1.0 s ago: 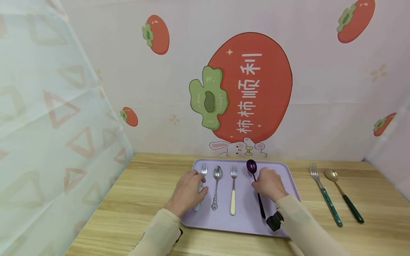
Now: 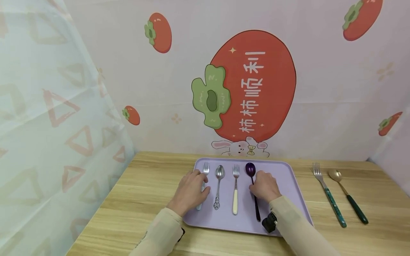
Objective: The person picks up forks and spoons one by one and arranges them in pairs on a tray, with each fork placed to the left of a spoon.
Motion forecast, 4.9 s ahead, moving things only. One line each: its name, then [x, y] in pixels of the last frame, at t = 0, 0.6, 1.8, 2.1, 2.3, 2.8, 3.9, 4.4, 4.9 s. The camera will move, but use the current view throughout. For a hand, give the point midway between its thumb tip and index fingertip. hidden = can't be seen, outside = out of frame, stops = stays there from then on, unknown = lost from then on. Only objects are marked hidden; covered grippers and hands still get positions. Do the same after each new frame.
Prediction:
right hand: [253, 189] [252, 188] [283, 185] [297, 184] [307, 183] [322, 186] [327, 196] stops

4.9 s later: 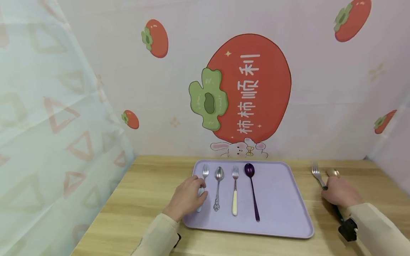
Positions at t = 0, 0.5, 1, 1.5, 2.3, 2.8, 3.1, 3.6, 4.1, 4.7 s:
fork with teal patterned handle: [327, 193] [325, 184] [318, 181] [304, 182] [284, 189] [275, 193] [272, 192] stops
right hand: [328, 193] [324, 186] [314, 181] [300, 181] [280, 190] [273, 194] [271, 195] [269, 195] [269, 195] [284, 185]

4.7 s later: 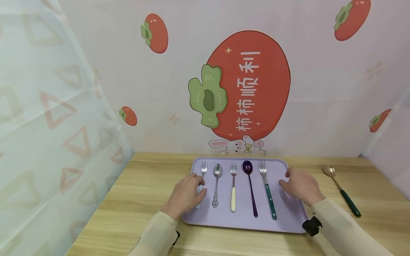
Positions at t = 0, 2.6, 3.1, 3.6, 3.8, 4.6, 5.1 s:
gold spoon with dark green handle: [341, 190] hidden hidden hidden [331, 181] [294, 183] [285, 188]

